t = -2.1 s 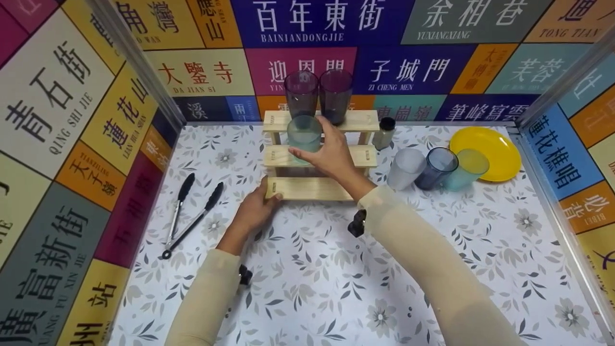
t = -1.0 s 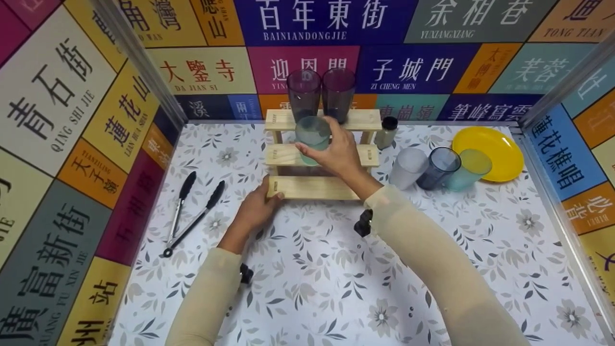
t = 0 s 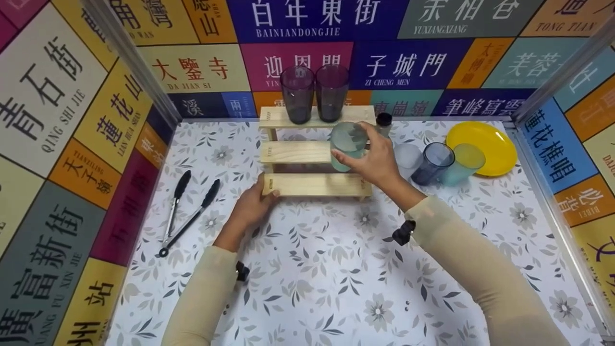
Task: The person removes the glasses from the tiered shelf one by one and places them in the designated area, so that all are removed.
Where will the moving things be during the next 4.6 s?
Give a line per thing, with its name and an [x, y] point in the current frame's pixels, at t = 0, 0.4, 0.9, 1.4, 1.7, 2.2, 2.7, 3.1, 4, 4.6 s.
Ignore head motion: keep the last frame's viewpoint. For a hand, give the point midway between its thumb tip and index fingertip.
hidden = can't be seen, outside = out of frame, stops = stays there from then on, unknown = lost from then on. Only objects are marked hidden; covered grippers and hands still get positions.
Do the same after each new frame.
teal translucent glass: [347, 145] [370, 152] [397, 162] [407, 177] [410, 183] [415, 189] [415, 191] [414, 192] [395, 198] [395, 198]
right hand: [349, 134] [370, 141] [391, 151] [402, 165] [408, 172] [412, 180] [413, 181] [413, 181] [416, 152] [384, 118]

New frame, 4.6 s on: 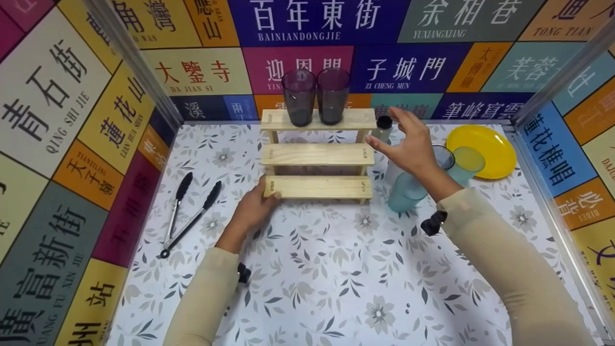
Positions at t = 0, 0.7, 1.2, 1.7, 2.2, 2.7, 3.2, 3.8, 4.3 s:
dark smoky glass: [332, 95] [332, 95] [332, 95] [333, 95] [332, 95] [333, 95] [337, 98] [355, 105] [371, 114]
right hand: [384, 121] [357, 97] [346, 88] [336, 82] [334, 78] [335, 79] [338, 83] [355, 91] [373, 99]

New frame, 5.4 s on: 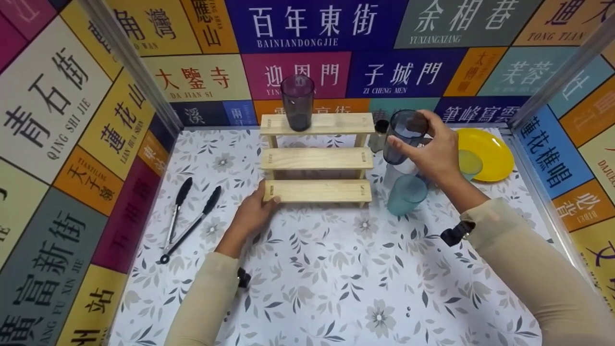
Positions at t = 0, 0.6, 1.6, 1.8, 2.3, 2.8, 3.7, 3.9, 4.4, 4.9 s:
dark smoky glass: [405, 136] [424, 148] [452, 163] [458, 166] [459, 173] [453, 181] [444, 194] stops
right hand: [407, 123] [426, 134] [452, 150] [456, 153] [458, 161] [454, 169] [447, 183] stops

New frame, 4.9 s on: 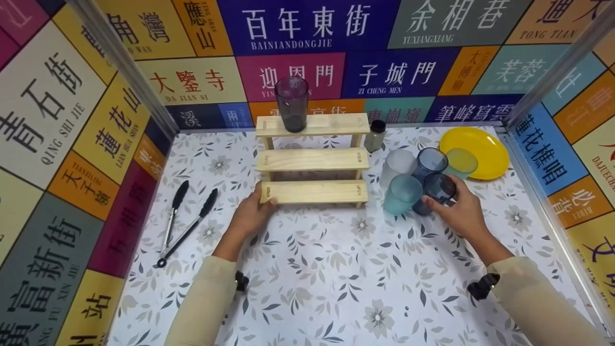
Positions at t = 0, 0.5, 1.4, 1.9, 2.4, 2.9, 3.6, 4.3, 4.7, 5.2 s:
right hand: [440, 182] [440, 182] [448, 170] [440, 151] [408, 135] [376, 123] [335, 110] [308, 99] [299, 92] [295, 89]

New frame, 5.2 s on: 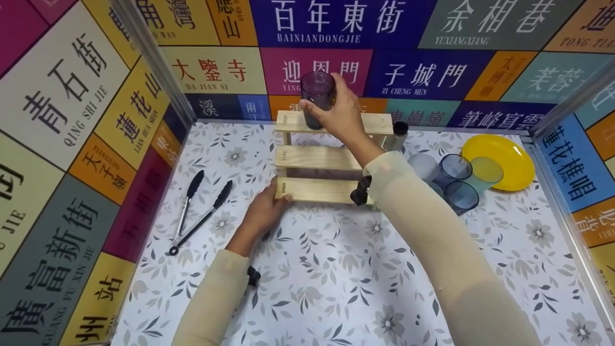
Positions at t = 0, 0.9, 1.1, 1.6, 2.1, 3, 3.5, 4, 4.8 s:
dark smoky glass: [317, 99] [317, 98] [318, 98] [320, 99] [331, 99] [366, 111] [386, 119] [405, 128] [443, 149]
right hand: [320, 85] [320, 84] [321, 84] [323, 83] [332, 84] [369, 96] [391, 104] [410, 114] [451, 135]

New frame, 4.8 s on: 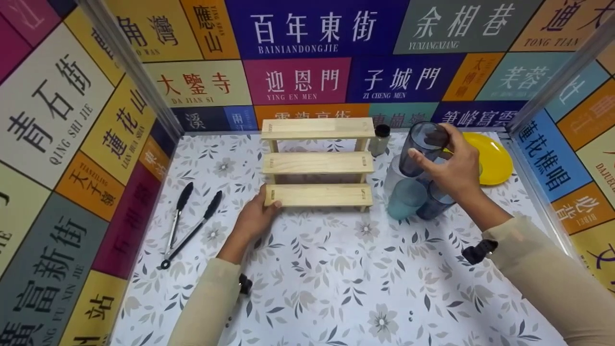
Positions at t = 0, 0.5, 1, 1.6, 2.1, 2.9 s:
dark smoky glass: [422, 148] [448, 161] [473, 168] [493, 174] [488, 181] [476, 190]
right hand: [427, 134] [453, 148] [479, 155] [498, 161] [494, 170] [482, 180]

